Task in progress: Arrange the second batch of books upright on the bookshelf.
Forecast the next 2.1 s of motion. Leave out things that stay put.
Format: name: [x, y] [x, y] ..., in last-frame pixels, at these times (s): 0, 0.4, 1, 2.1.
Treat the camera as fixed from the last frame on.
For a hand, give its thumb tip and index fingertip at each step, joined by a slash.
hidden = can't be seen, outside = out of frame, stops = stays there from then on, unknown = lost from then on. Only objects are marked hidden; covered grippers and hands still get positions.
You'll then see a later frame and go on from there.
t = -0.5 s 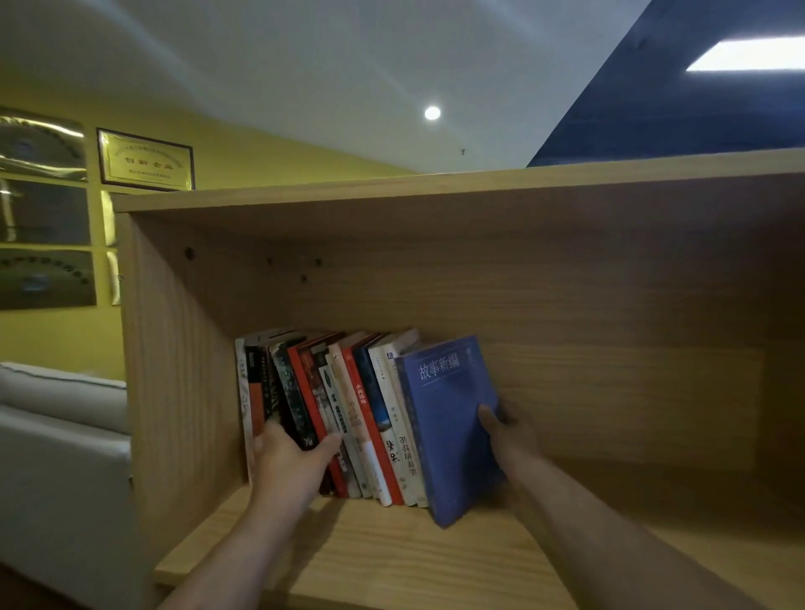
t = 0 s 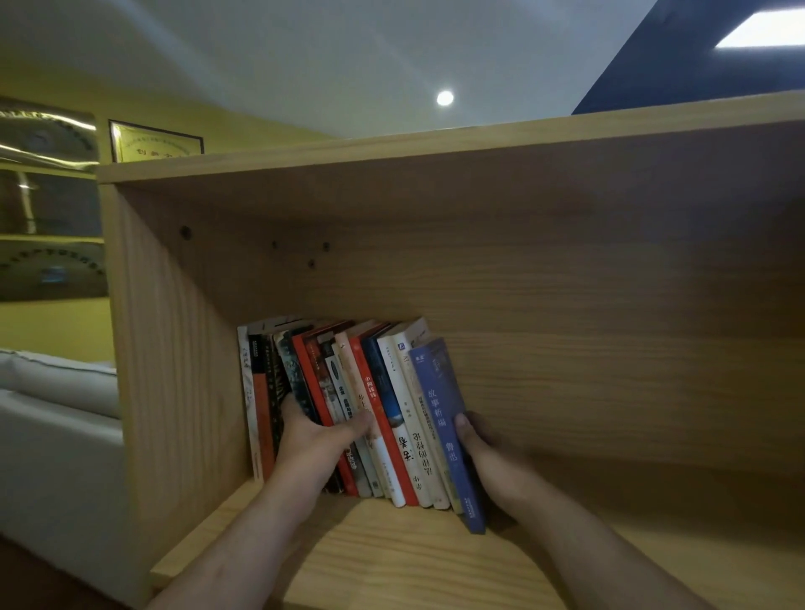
blue paperback book: [450, 434] [427, 423] [420, 420] [427, 411]
row of assorted books: [346, 413] [336, 408] [330, 408] [329, 408]
left hand: [370, 417]/[316, 389] [365, 403]/[301, 379] [350, 447]/[263, 385] [343, 476]/[313, 402]
right hand: [455, 408]/[442, 416] [437, 407]/[423, 410] [407, 433]/[418, 400] [402, 449]/[422, 407]

